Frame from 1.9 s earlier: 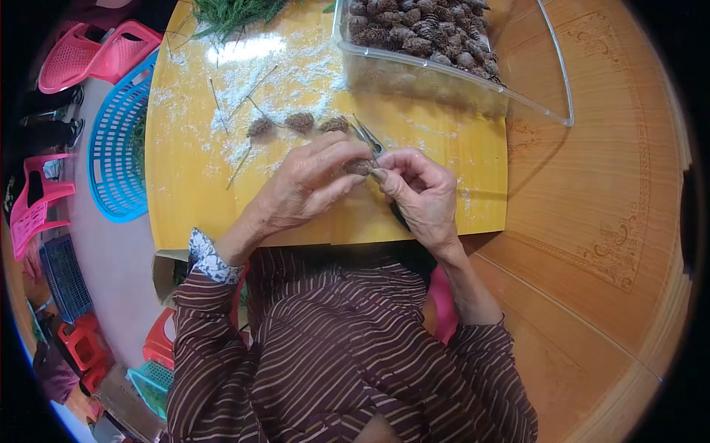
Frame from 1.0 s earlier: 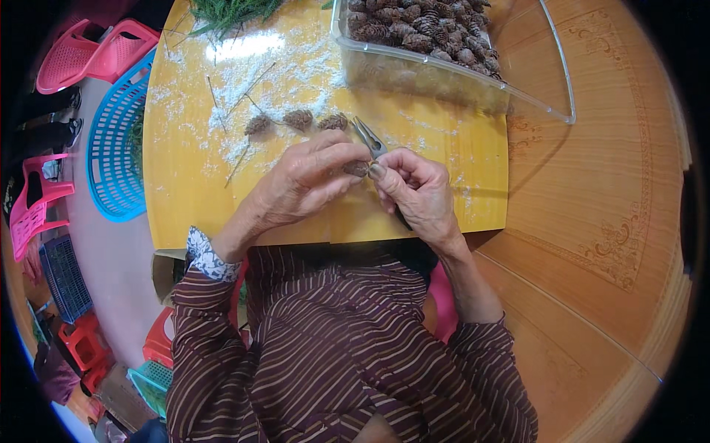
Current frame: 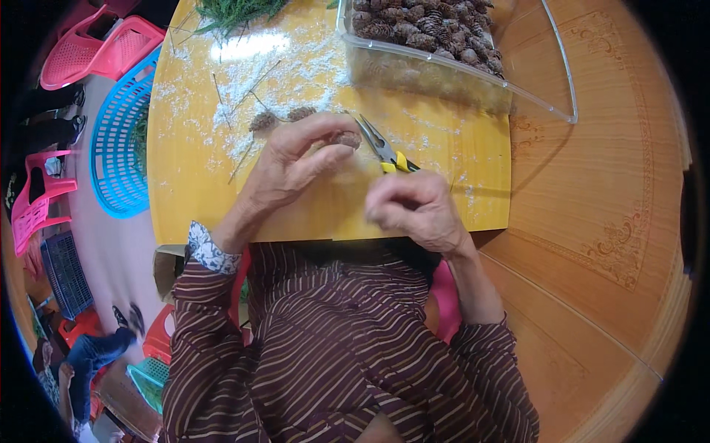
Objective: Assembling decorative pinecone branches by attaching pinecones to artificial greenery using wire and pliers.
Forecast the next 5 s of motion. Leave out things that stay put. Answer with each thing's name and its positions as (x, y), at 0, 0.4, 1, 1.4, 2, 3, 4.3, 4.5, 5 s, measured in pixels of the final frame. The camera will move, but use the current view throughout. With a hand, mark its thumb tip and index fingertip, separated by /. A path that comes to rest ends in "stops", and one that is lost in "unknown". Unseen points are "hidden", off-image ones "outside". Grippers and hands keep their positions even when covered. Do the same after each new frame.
small brown pinecone with wire stem: (346, 140) (347, 137) (346, 140) (351, 147) (357, 152) (360, 149) (364, 158) (365, 158) (358, 162)
left hand: (348, 160)/(356, 134) (341, 151)/(352, 124) (345, 142)/(361, 135) (347, 150)/(366, 136) (350, 158)/(369, 147) (352, 151)/(365, 139) (353, 160)/(370, 153) (353, 159)/(368, 148) (352, 172)/(371, 156)
right hand: (371, 202)/(368, 200) (369, 188)/(361, 178) (379, 168)/(374, 156) (377, 171)/(370, 162) (375, 175)/(368, 166) (377, 169)/(366, 163) (364, 178)/(351, 189) stops

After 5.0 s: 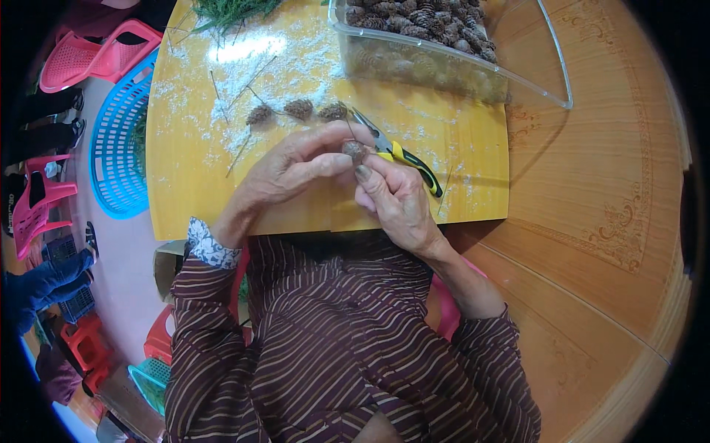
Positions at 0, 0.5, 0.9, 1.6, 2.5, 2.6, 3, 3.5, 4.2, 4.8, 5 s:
small brown pinecone with wire stem: (354, 152) (354, 146) (356, 143) (359, 146) (366, 173) (366, 176) (363, 175) (353, 165) (352, 172) (360, 169) (363, 167)
left hand: (348, 161)/(367, 146) (345, 152)/(362, 137) (348, 152)/(361, 133) (352, 155)/(367, 131) (349, 173)/(367, 172) (351, 176)/(368, 175) (358, 168)/(380, 177) (344, 152)/(369, 160) (346, 157)/(362, 168) (350, 154)/(370, 163) (355, 152)/(373, 159)
right hand: (359, 169)/(348, 182) (363, 165)/(349, 180) (363, 163)/(348, 180) (373, 162)/(352, 184) (357, 180)/(361, 145) (357, 180)/(362, 148) (379, 160)/(375, 154) (375, 163)/(369, 152) (368, 178)/(365, 165) (373, 167)/(369, 152) (371, 166)/(372, 148)

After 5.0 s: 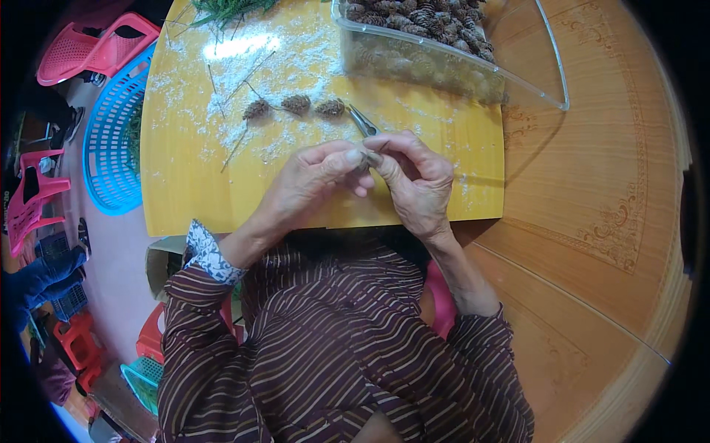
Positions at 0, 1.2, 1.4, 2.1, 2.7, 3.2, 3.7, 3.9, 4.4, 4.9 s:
small brown pinecone with wire stem: (361, 164) (352, 184) (361, 182) (351, 164) (354, 172) (357, 179) (354, 184) (353, 180) (359, 181) (360, 171)
looped green artificial pine sprig: hidden hidden hidden hidden hidden hidden hidden outside (249, 60) (300, 98)
left hand: (353, 149)/(371, 157) (345, 163)/(366, 179) (361, 183)/(366, 193) (358, 174)/(361, 148) (354, 165)/(343, 164) (290, 114)/(292, 114) outside (225, 9)/outside (205, 68)/(214, 51) (260, 103)/(273, 91)
right hand: (368, 163)/(371, 145) (369, 172)/(364, 156) (370, 171)/(369, 152) (373, 156)/(361, 144) (365, 172)/(364, 165) (378, 161)/(372, 162) (371, 164)/(366, 164) (369, 163)/(364, 164) (379, 162)/(371, 162) (383, 152)/(371, 153)

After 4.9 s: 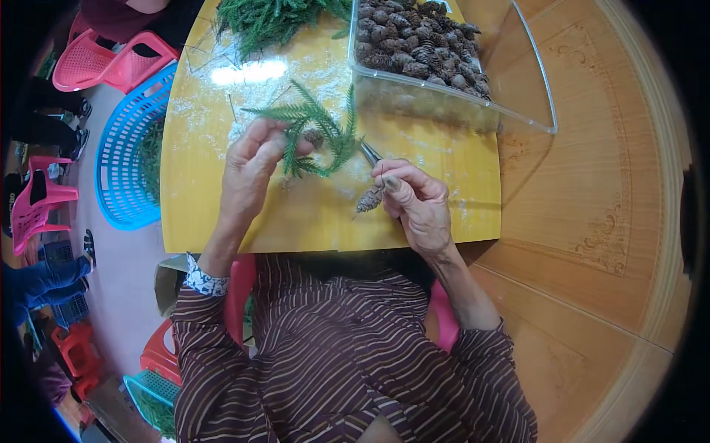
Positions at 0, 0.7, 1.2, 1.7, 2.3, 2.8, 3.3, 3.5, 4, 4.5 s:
small brown pinecone with wire stem: (369, 199) (380, 197) (375, 195) (375, 199) (362, 212) (371, 213) (362, 223) (354, 234) (350, 233) (373, 213)
looped green artificial pine sprig: (316, 133) (353, 160) (357, 143) (332, 165) (347, 190) (349, 203) (352, 192) (351, 194) (350, 196) (353, 211)
left hand: (281, 136)/(291, 125) (307, 148)/(331, 137) (320, 170)/(336, 152) (288, 151)/(305, 138) (328, 172)/(346, 160) (326, 181)/(340, 174) (326, 184)/(331, 168) (338, 188)/(343, 175) (341, 193)/(346, 178) (337, 193)/(350, 191)
right hand: (390, 183)/(380, 183) (399, 178)/(390, 176) (405, 176)/(394, 173) (405, 188)/(396, 183) (365, 211)/(363, 203) (387, 195)/(380, 196) (374, 211)/(370, 208) (364, 227)/(361, 219) (358, 228)/(355, 219) (394, 198)/(384, 188)

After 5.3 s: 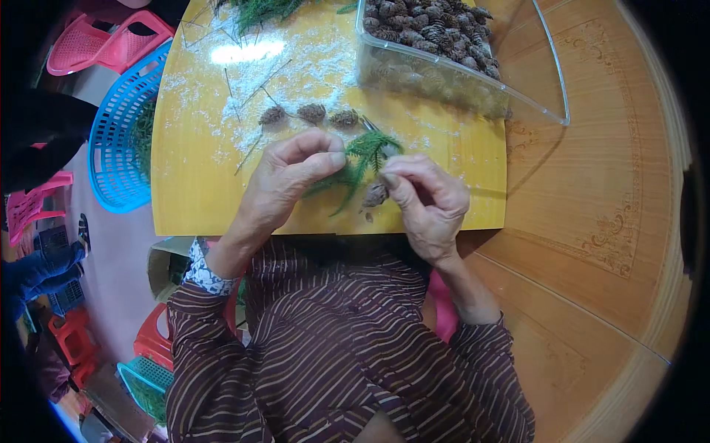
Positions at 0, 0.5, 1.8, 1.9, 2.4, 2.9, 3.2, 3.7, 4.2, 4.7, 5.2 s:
small brown pinecone with wire stem: (375, 195) (369, 196) (363, 208) (364, 210) (360, 199) (356, 203) (356, 194) (351, 191) (346, 187) (346, 201) (346, 199)
looped green artificial pine sprig: (357, 166) (358, 170) (363, 192) (361, 195) (350, 201) (353, 201) (351, 200) (353, 177) (361, 178) (353, 194) (352, 192)
left hand: (336, 161)/(343, 155) (337, 161)/(346, 159) (354, 187)/(359, 189) (354, 190)/(359, 192) (354, 188)/(360, 184) (359, 186)/(354, 188) (356, 186)/(359, 181) (352, 186)/(356, 179) (340, 167)/(348, 172) (343, 181)/(354, 180) (344, 184)/(356, 178)
right hand: (392, 176)/(391, 170) (375, 182)/(378, 174) (371, 198)/(370, 171) (370, 201)/(369, 172) (362, 176)/(361, 156) (367, 168)/(358, 150) (369, 160)/(359, 144) (365, 151)/(357, 138) (370, 151)/(365, 138) (360, 180)/(357, 167) (356, 175)/(359, 165)

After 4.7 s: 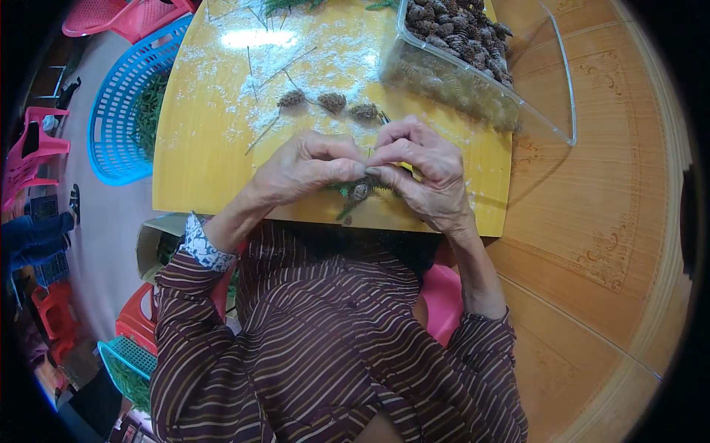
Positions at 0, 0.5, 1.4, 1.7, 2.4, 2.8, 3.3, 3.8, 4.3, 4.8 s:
small brown pinecone with wire stem: (358, 192) (359, 189) (364, 190) (369, 186) (351, 201) (357, 188) (334, 214) (344, 212) (327, 218) (340, 209)
looped green artificial pine sprig: (366, 186) (366, 184) (377, 193) (375, 189) (361, 208) (369, 190) (356, 219) (361, 215) (349, 224) (359, 214)
left hand: (358, 171)/(367, 173) (358, 175)/(370, 170) (364, 177)/(373, 173) (369, 175)/(377, 168) (359, 184)/(364, 186) (361, 175)/(367, 172) (340, 190)/(358, 183) (344, 197)/(355, 193) (333, 194)/(346, 192) (341, 193)/(350, 189)
right hand: (375, 172)/(375, 159) (372, 167)/(377, 157) (385, 168)/(385, 162) (377, 161)/(384, 157) (371, 175)/(365, 169) (378, 158)/(374, 145) (362, 180)/(349, 155) (352, 176)/(357, 162) (351, 184)/(350, 161) (351, 177)/(356, 169)

